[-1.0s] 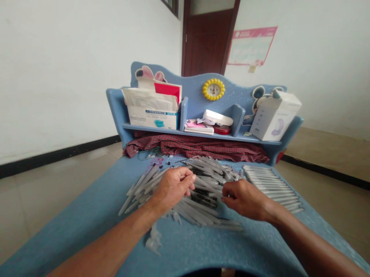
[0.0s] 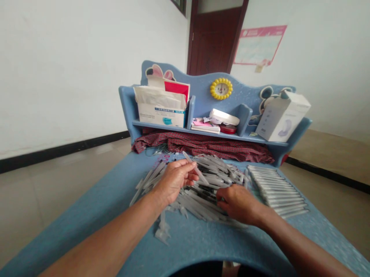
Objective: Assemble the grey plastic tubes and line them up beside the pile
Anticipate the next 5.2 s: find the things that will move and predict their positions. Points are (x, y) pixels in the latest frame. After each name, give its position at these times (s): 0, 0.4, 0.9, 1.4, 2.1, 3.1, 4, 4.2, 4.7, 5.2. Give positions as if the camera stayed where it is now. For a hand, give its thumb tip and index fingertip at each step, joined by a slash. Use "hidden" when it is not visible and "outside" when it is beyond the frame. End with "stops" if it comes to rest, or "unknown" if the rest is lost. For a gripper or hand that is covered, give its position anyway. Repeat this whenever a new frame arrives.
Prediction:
grey plastic pen tube: (196, 168) (189, 164) (187, 163) (187, 163) (194, 169) (199, 170) (195, 168) (195, 168) (193, 164) (191, 163)
left hand: (197, 165)/(196, 169) (192, 160)/(190, 165) (190, 158)/(187, 163) (190, 158)/(187, 163) (195, 165)/(194, 169) (198, 168)/(200, 170) (194, 164)/(195, 166) (195, 165)/(195, 168) (196, 164)/(196, 167) (192, 161)/(191, 163)
right hand: (222, 202)/(223, 206) (231, 198)/(230, 205) (239, 203)/(241, 212) (235, 201)/(236, 209) (226, 197)/(226, 204) (225, 204)/(223, 206) (211, 184)/(209, 181) (210, 185)/(209, 181) (208, 182)/(207, 175) (206, 180)/(210, 178)

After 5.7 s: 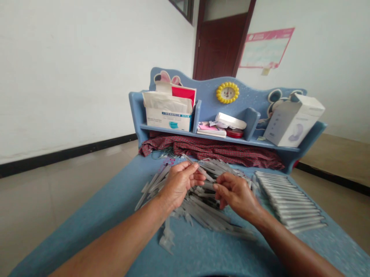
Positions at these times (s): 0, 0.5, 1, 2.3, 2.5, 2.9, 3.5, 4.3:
left hand: (199, 166)/(199, 169) (200, 166)/(200, 170) (201, 167)/(202, 170) (205, 167)/(206, 170) (205, 168)/(207, 169) (203, 165)/(203, 168) (205, 167)/(203, 173) (201, 164)/(202, 170)
right hand: (213, 185)/(216, 189) (212, 187)/(216, 198) (213, 188)/(216, 193) (220, 185)/(218, 198) (222, 186)/(220, 199) (225, 180)/(223, 193) (221, 185)/(224, 191) (229, 189)/(230, 193)

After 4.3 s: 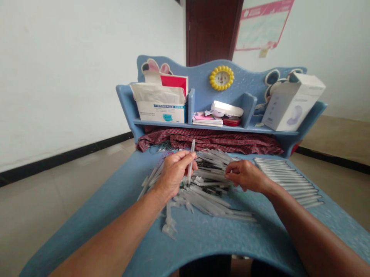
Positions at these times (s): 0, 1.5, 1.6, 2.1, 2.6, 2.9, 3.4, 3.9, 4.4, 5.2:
grey plastic pen tube: (191, 162) (188, 161) (190, 162) (207, 170) (211, 173) (211, 174) (209, 161) (232, 153) hidden hidden
translucent pen cap: hidden hidden hidden (227, 149) (220, 162) (219, 166) (217, 147) (229, 137) hidden hidden
left hand: (196, 155)/(197, 160) (195, 153)/(193, 165) (196, 154)/(194, 167) (210, 171)/(207, 185) (212, 175)/(207, 190) (212, 177)/(205, 191) (211, 165)/(206, 178) (216, 170)/(212, 167) (216, 180)/(215, 178) (214, 176)/(214, 175)
right hand: (226, 177)/(228, 180) (169, 248)/(171, 231) (182, 231)/(180, 219) (233, 144)/(232, 145) (225, 158)/(223, 159) (223, 162)/(222, 164) (219, 156)/(213, 154) (231, 148)/(230, 152) (282, 160)/(278, 162) (261, 164)/(259, 164)

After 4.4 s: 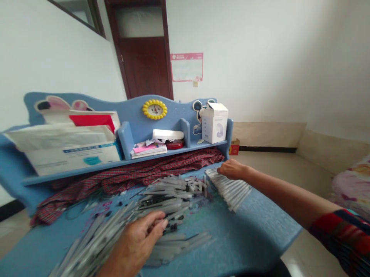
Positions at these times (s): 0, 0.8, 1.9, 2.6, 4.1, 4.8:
grey plastic pen tube: hidden hidden hidden (142, 207) (127, 210) (136, 209)
thin pen refill with black end: hidden hidden hidden hidden (191, 208) (171, 215)
left hand: (167, 223)/(168, 218) (162, 220)/(164, 217) (159, 218)/(161, 221) (138, 206)/(141, 207) (128, 207)/(131, 211) (135, 208)/(136, 212)
right hand: (224, 171)/(223, 173) (210, 181)/(209, 181) (193, 197)/(195, 199) (183, 200)/(187, 201) (195, 210)/(202, 216) (178, 215)/(184, 221)

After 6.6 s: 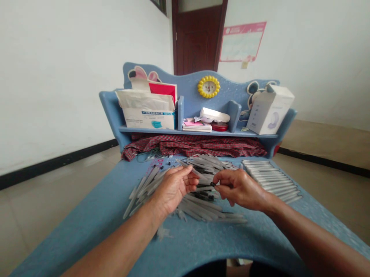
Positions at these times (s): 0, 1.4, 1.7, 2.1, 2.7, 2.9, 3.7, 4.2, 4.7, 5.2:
right hand: (218, 190)/(214, 190) (217, 189)/(214, 194) (216, 189)/(213, 194) (210, 182)/(208, 187) (205, 178)/(210, 191) (204, 180)/(208, 181) (204, 178)/(209, 186) (204, 180)/(208, 185) (206, 176)/(210, 186) (209, 176)/(211, 187)

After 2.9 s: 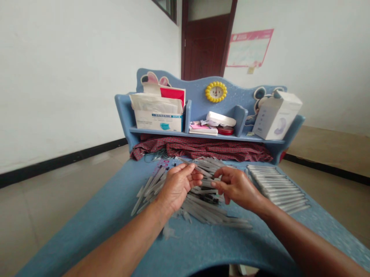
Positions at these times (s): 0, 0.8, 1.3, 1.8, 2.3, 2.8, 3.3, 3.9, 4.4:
grey plastic pen tube: (197, 168) (197, 168) (198, 169) (199, 168) (201, 168) (195, 166) (197, 170) (201, 175) (203, 177)
left hand: (196, 167)/(196, 168) (197, 167)/(197, 168) (198, 167)/(198, 169) (199, 168)/(201, 168) (204, 170)/(203, 169) (199, 168)/(199, 168) (202, 170)/(203, 169) (207, 172)/(208, 171) (210, 175)/(211, 176)
right hand: (211, 181)/(214, 183) (210, 179)/(215, 188) (210, 181)/(214, 186) (213, 178)/(216, 187) (216, 177)/(217, 189) (223, 193)/(223, 197) (230, 195)/(226, 195) (230, 196)/(223, 195) (230, 196)/(227, 194)

